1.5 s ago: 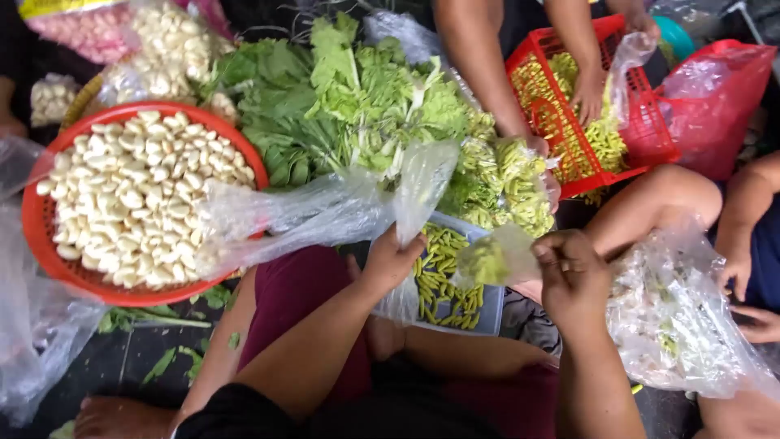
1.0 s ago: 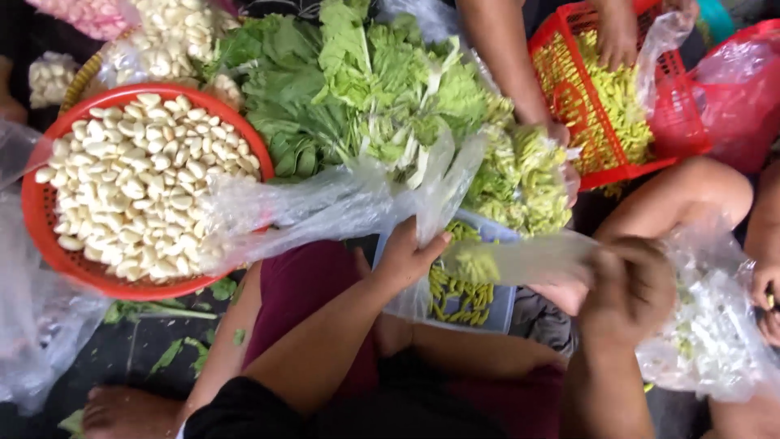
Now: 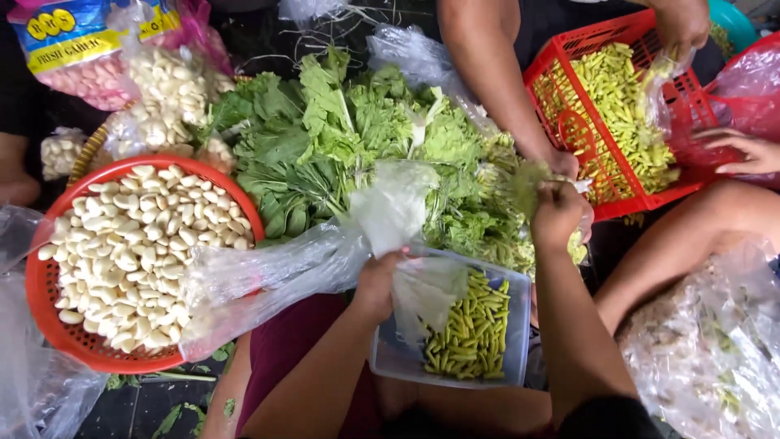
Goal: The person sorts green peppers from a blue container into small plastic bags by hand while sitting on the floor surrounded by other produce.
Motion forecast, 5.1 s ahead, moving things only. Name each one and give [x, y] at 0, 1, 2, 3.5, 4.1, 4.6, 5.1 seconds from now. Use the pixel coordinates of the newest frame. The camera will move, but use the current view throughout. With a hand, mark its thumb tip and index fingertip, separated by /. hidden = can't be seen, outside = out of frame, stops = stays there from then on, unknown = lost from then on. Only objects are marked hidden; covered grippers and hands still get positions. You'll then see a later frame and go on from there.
bunch of empty clear plastic bags: [400, 250] [438, 333] [457, 352] [466, 355] [484, 347] [477, 324] [461, 310]
small clear bag of green peppers: [536, 189] [434, 382] [462, 385] [462, 410] [479, 389] [476, 360] [477, 364]
left hand: [401, 254]/[404, 252] [433, 347]/[458, 376] [468, 367]/[472, 391] [464, 398]/[479, 410] [498, 403]/[484, 359] [478, 357]/[470, 341] [471, 362]/[462, 335]
right hand: [544, 186]/[544, 186] [466, 374]/[468, 373] [550, 332]/[553, 332] [542, 357]/[541, 346] [556, 300]/[536, 286] [569, 274]/[560, 272] [557, 337]/[549, 330]

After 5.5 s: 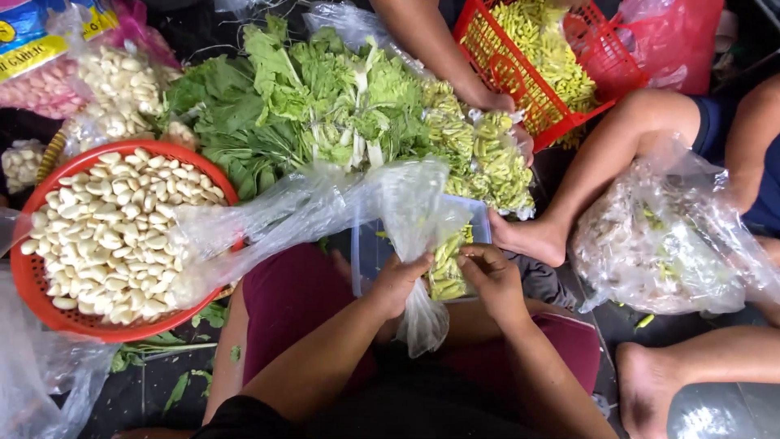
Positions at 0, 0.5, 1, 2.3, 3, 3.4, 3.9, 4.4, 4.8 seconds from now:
bunch of empty clear plastic bags: [414, 241] [416, 249] [431, 250] [392, 234] [389, 226] [390, 233] [388, 238] [383, 239] [401, 245]
small clear bag of green peppers: [448, 266] [437, 282] [447, 277] [430, 238] [468, 237] [490, 233] hidden hidden hidden
left hand: [435, 255]/[426, 248] [427, 263]/[425, 261] [434, 261]/[423, 257] [404, 236]/[397, 235] [402, 235]/[401, 238] [400, 242]/[400, 243] [405, 246]/[401, 247] [402, 240]/[383, 244] [419, 245]/[412, 249]
right hand: [457, 263]/[460, 254] [429, 269]/[442, 263] [452, 241]/[458, 242] [448, 225]/[448, 224] [485, 244]/[487, 244] [530, 228]/[530, 221] unknown

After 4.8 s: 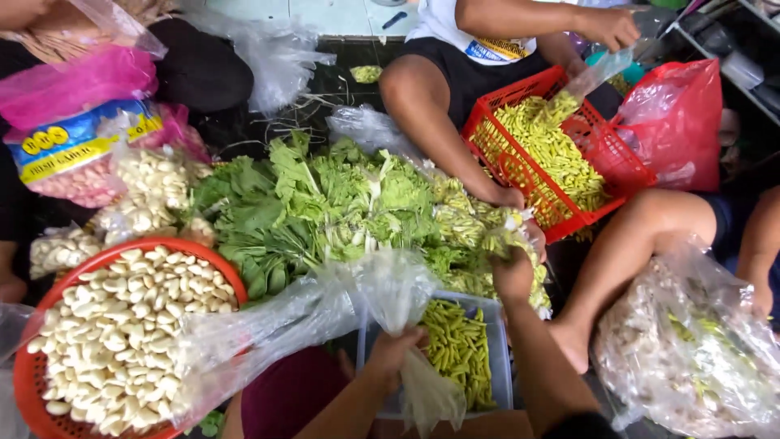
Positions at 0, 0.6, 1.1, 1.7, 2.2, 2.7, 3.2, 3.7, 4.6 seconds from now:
bunch of empty clear plastic bags: [405, 327] [429, 340] [436, 351] [420, 352] [392, 344] [379, 318] [358, 309] [384, 306] [391, 314]
small clear bag of green peppers: [502, 241] [449, 365] [440, 389] [432, 391] [434, 361] [457, 335] [482, 312] [398, 307] hidden
left hand: [422, 329]/[416, 330] [453, 361]/[436, 339] [428, 377]/[427, 369] [422, 367]/[413, 361] [404, 336]/[415, 338] [402, 324]/[402, 310] [385, 307]/[381, 300] [418, 348]/[403, 314] [412, 314]/[408, 306]
right hand: [488, 259]/[503, 252] [462, 336]/[473, 325] [503, 366]/[507, 381] [559, 321]/[552, 331] [447, 377]/[450, 379] [488, 298]/[488, 298] [510, 274]/[523, 280] [422, 304]/[426, 301] [452, 314]/[454, 308]

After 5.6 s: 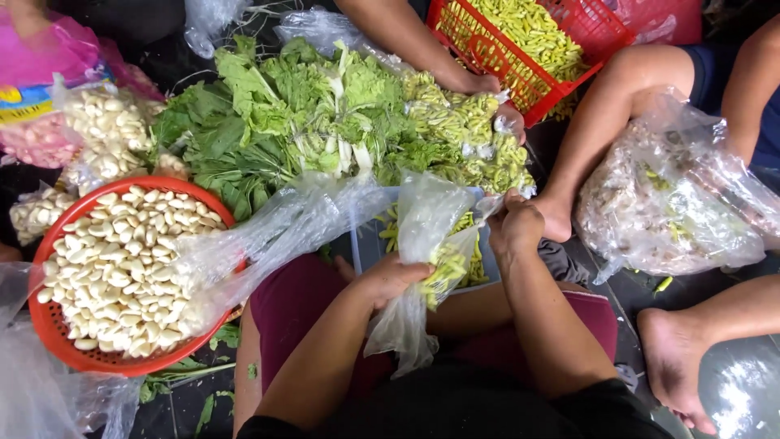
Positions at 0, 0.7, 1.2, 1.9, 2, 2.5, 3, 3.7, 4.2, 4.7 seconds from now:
bunch of empty clear plastic bags: [414, 259] [398, 266] [361, 258] [320, 230] [322, 224] [370, 230] [360, 223] [375, 238] [395, 250] [404, 262]
small clear bag of green peppers: [447, 266] [427, 265] [417, 213] [417, 181] [412, 186] [394, 165] hidden hidden hidden hidden
small clear bag of green peppers: hidden hidden hidden hidden hidden hidden [455, 174] [400, 241] [417, 279] [430, 288]
left hand: [427, 269]/[423, 250] [400, 244]/[380, 253] [377, 241]/[396, 234] [343, 210]/[341, 206] [349, 212]/[343, 204] [387, 236]/[381, 232] [380, 225]/[379, 213] [385, 247]/[395, 238] [404, 294]/[407, 257] [412, 294]/[402, 272]
right hand: [516, 193]/[518, 203] [429, 281]/[427, 260] [439, 203]/[434, 196] [448, 147]/[441, 148] [450, 139]/[444, 141] [438, 137]/[434, 140] [438, 187]/[457, 181] [420, 262]/[416, 245] [442, 229]/[443, 216] [519, 197]/[504, 197]

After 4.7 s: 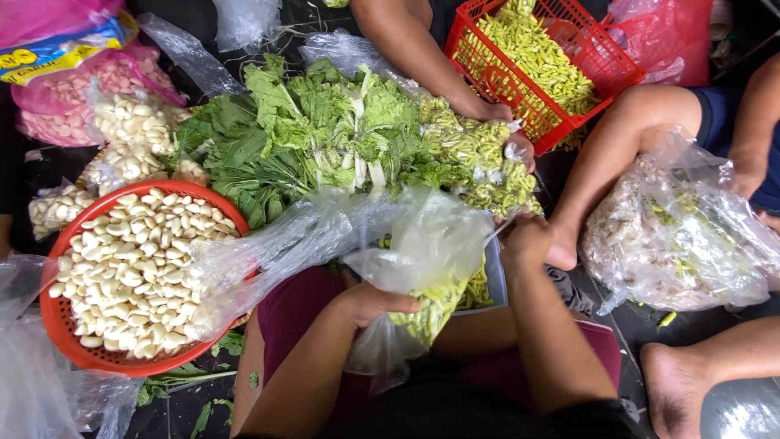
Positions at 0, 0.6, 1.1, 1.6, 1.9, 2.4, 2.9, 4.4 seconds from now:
bunch of empty clear plastic bags: [408, 278] [386, 285] [364, 258] [312, 237] [321, 232] [327, 237] [345, 224] [380, 124]
small clear bag of green peppers: [433, 305] [407, 279] [422, 249] [439, 214] [427, 219] [439, 206] [389, 205] hidden
left hand: [415, 310]/[405, 288] [395, 257]/[337, 278] [379, 253]/[376, 258] [330, 237]/[332, 229] [336, 239]/[339, 232] [343, 240]/[348, 236] [381, 267]/[381, 250] [363, 224]/[342, 198]
right hand: [523, 220]/[509, 219] [412, 294]/[414, 278] [440, 232]/[441, 238] [481, 181]/[479, 182] [472, 176]/[473, 177] [497, 157]/[501, 157] [447, 192]/[444, 188] [366, 186]/[364, 133]

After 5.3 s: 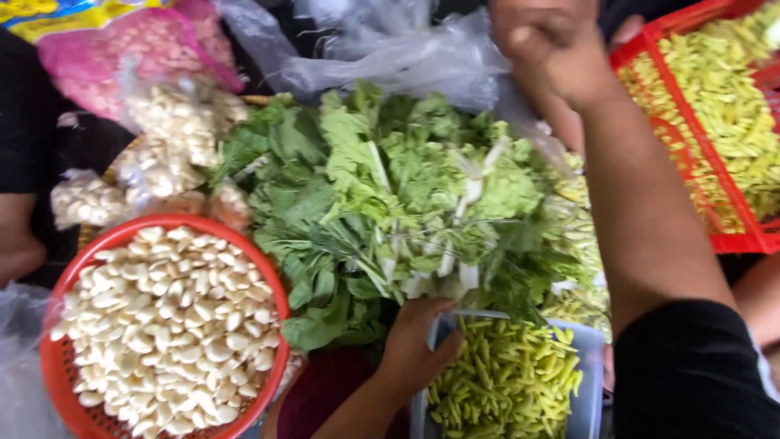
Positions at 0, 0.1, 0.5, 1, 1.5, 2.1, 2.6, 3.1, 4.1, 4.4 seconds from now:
small clear bag of green peppers: hidden hidden [555, 170] [559, 265] outside outside outside outside outside [471, 393]
left hand: [457, 339]/[450, 306] [453, 338]/[447, 307] [448, 325]/[443, 302] [491, 356]/[473, 304] outside/[514, 413] [460, 404]/[449, 392] [442, 392]/[430, 356] [455, 390]/[438, 352] [476, 424]/[435, 345] [487, 392]/[485, 372]
right hand: [524, 51]/[528, 28] [576, 73]/[579, 79] [530, 166]/[546, 155] [566, 288]/[571, 268] [549, 406]/[549, 403] outside [561, 426]/[557, 432] [621, 431]/outside outside [522, 433]/[520, 383]

